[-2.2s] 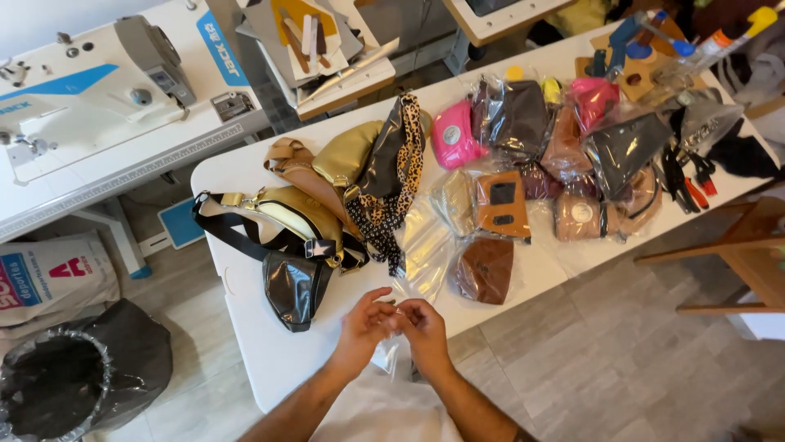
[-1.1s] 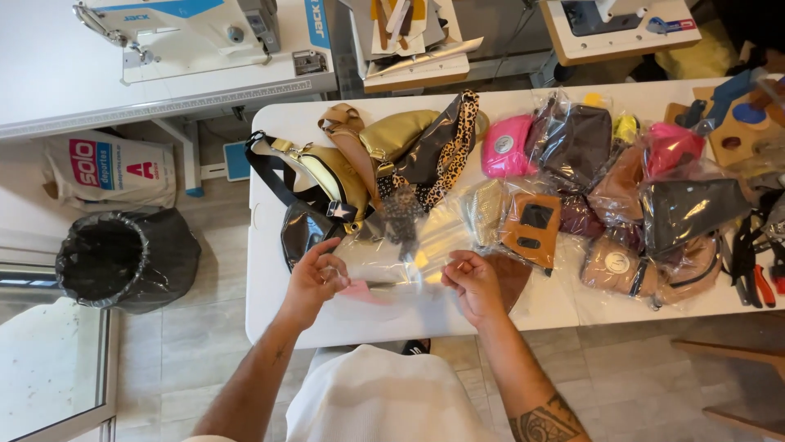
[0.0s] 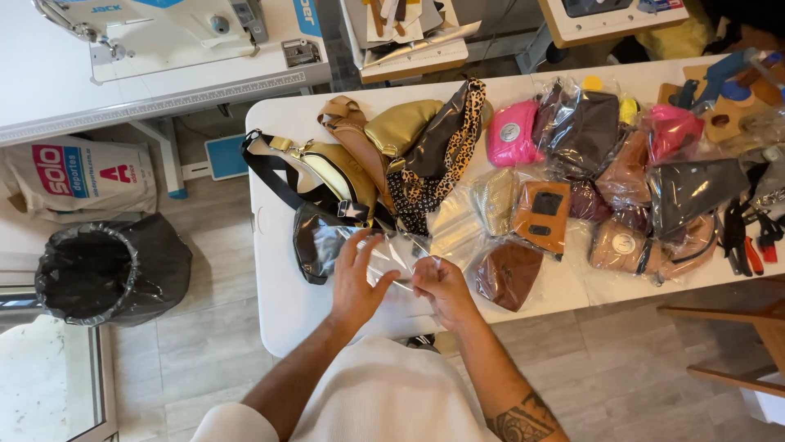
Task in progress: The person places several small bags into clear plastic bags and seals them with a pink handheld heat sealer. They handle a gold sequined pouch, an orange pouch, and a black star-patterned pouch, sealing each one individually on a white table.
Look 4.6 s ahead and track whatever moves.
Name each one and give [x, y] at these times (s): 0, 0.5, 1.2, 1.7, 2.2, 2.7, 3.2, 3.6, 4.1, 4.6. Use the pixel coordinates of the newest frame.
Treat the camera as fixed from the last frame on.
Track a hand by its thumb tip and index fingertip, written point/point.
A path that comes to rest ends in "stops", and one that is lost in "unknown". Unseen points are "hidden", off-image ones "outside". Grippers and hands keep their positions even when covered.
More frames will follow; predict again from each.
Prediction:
clear plastic bag: [374, 255] [458, 282] [487, 248] [476, 261] [456, 270] [424, 298] [428, 257] [456, 282] [438, 273] [355, 272]
left hand: [394, 270]/[379, 241] [430, 283]/[445, 288] [419, 292]/[414, 268] [422, 287]/[426, 262] [426, 287]/[412, 278] [424, 269]/[410, 268] [433, 302]/[433, 309] [467, 316]/[465, 323] [494, 348]/[491, 345] [301, 274]/[291, 270]
right hand: [413, 278]/[417, 271] [518, 285]/[513, 287] [520, 252]/[515, 250] [519, 250]/[512, 250] [486, 257]/[490, 251] [438, 299]/[429, 297] [449, 262]/[435, 286] [439, 268]/[435, 250] [452, 219]/[420, 205] [391, 234]/[352, 223]

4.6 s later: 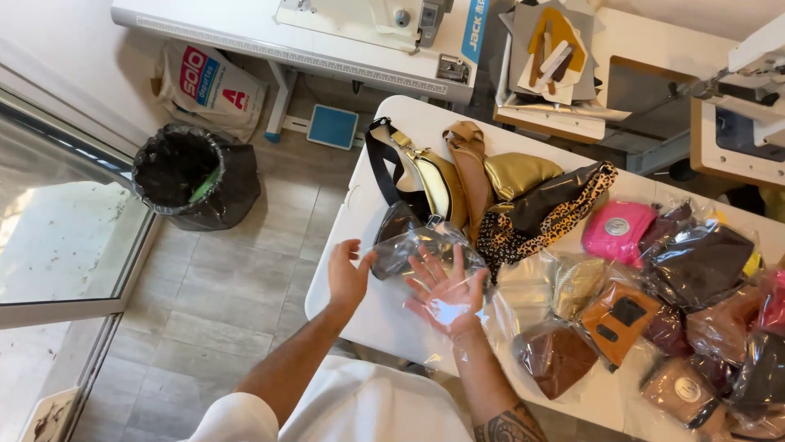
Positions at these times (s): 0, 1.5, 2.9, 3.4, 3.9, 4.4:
clear plastic bag: [442, 289] [390, 246] [390, 246] [390, 246] [390, 246] [391, 239]
black pouch with star-patterned strap: [400, 236] [522, 336] [501, 280] [468, 333] [492, 397] [481, 434]
left hand: [383, 265]/[375, 257] [423, 280]/[421, 261] [461, 331]/[467, 321] [485, 316]/[506, 292] [519, 345]/[541, 338] [422, 287]/[409, 274]
right hand: [490, 270]/[459, 243] [571, 352]/[561, 322] [522, 293]/[546, 264] [484, 349]/[502, 317] [509, 394]/[501, 371] outside/[507, 397]

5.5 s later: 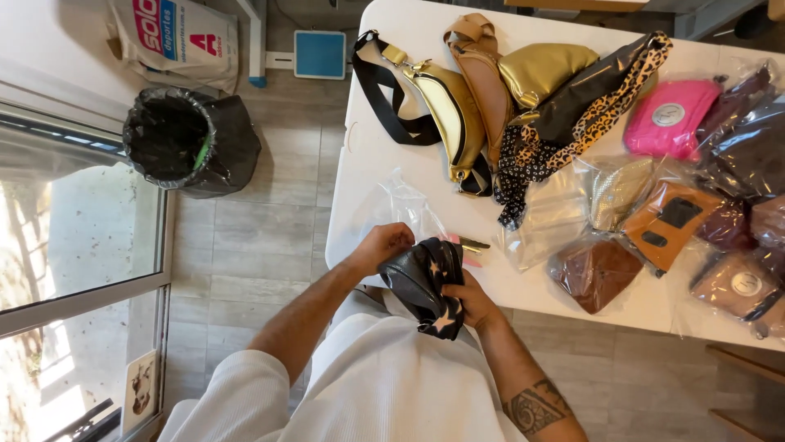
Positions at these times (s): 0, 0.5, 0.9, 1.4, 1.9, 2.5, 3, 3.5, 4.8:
clear plastic bag: [399, 211] [385, 205] [415, 218] [430, 210] [444, 205] [444, 222] [442, 224] [442, 229] [465, 247]
black pouch with star-patterned strap: [426, 285] [437, 303] [432, 281] [438, 277] [438, 274] [435, 279] [440, 270] [441, 266] [444, 282]
left hand: [411, 245]/[414, 242] [416, 233]/[417, 220] [428, 251]/[432, 250] [413, 226]/[425, 222] [427, 244]/[432, 240] [398, 241]/[408, 229] [392, 252]/[396, 249] [397, 233]/[400, 233] [428, 253]/[427, 236]
right hand: [437, 292]/[433, 270] [444, 312]/[445, 278] [446, 291]/[443, 263] [451, 284]/[447, 266] [437, 267]/[447, 255] [444, 273]/[455, 258] [453, 264]/[458, 256] [448, 261]/[454, 255] [473, 274]/[482, 272]

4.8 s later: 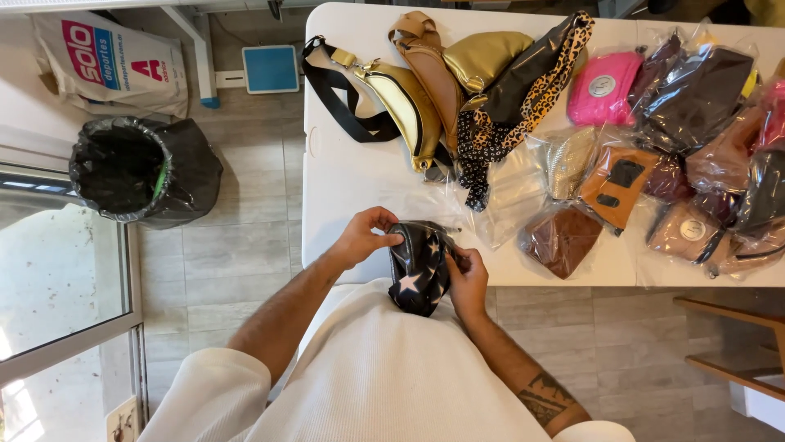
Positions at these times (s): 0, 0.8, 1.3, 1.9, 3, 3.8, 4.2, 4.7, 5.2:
clear plastic bag: [432, 221] [431, 221] [417, 249] [396, 213] [430, 223] [423, 210] [420, 214] [398, 275] [385, 266]
black pouch with star-patterned strap: [420, 264] [424, 260] [415, 254] [393, 214] [424, 225] [420, 211] [418, 215] [395, 274] [385, 264]
left hand: [400, 238]/[396, 222] [397, 234]/[393, 237] [399, 275]/[398, 272] [353, 196]/[363, 193] [402, 224]/[397, 226] [394, 213]/[380, 211] [386, 202]/[385, 196] [360, 278]/[360, 273] [370, 276]/[367, 269]
right hand: [446, 252]/[454, 250] [452, 258]/[453, 259] [444, 288]/[445, 292] [439, 218]/[439, 224] [461, 241]/[465, 233] [463, 214]/[469, 219] [466, 212]/[476, 220] [446, 281]/[442, 280] [449, 280]/[452, 273]

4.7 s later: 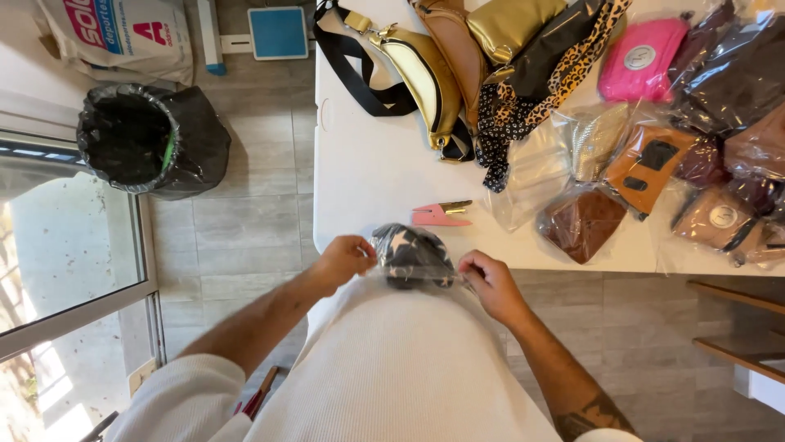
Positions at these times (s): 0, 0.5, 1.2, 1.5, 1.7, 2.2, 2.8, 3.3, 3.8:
clear plastic bag: [415, 258] [402, 249] [426, 217] [399, 236] [383, 247] [394, 227] [396, 203] [397, 218] [403, 217]
black pouch with star-patterned strap: [412, 257] [402, 246] [411, 226] [399, 239] [383, 247] [393, 227] [390, 207] [389, 222] [404, 219]
pink handheld sealer (stapler): [440, 214] [440, 214] [440, 214] [440, 214] [440, 214] [440, 214] [432, 212] [530, 194] [464, 237]
left hand: [376, 260]/[375, 254] [387, 259]/[384, 251] [405, 242]/[404, 236] [397, 247]/[398, 242] [375, 234]/[377, 232] [394, 240]/[394, 241] [378, 218]/[375, 225] [396, 224]/[390, 230] [409, 213]/[397, 233]
right hand: [464, 265]/[461, 265] [467, 264]/[470, 257] [411, 253]/[407, 231] [399, 259]/[401, 250] [391, 255]/[397, 252] [399, 239]/[402, 241] [436, 231]/[446, 194] [505, 219]/[525, 184] [487, 256]/[484, 199]

